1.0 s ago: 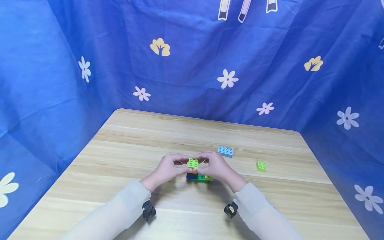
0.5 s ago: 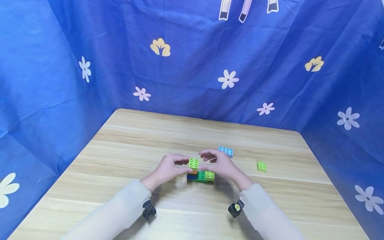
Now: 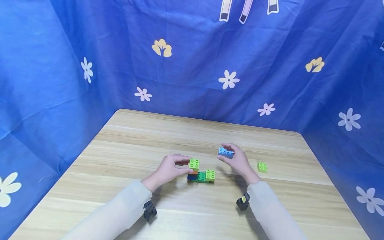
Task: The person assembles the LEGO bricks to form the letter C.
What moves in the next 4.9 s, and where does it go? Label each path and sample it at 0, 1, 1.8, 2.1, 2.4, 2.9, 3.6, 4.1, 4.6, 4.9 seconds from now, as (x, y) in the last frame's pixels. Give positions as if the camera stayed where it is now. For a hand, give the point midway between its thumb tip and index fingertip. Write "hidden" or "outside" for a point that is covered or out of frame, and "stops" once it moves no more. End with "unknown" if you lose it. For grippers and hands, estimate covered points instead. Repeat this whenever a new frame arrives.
light blue 2x4 brick: (226, 152) (226, 153) (219, 150) (212, 155) (206, 160) stops
right hand: (210, 151) (217, 155) (210, 152) (203, 157) (197, 162) stops

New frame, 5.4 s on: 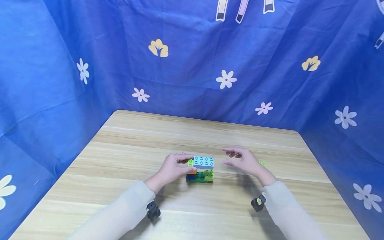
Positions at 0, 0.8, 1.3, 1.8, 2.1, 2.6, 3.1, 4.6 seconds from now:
lime green 2x2 brick: (262, 164) (261, 165) (261, 165) (250, 164) (234, 164) (218, 166) stops
right hand: (214, 156) (247, 161) (250, 166) (239, 165) (223, 166) (206, 169) (202, 167) (203, 167)

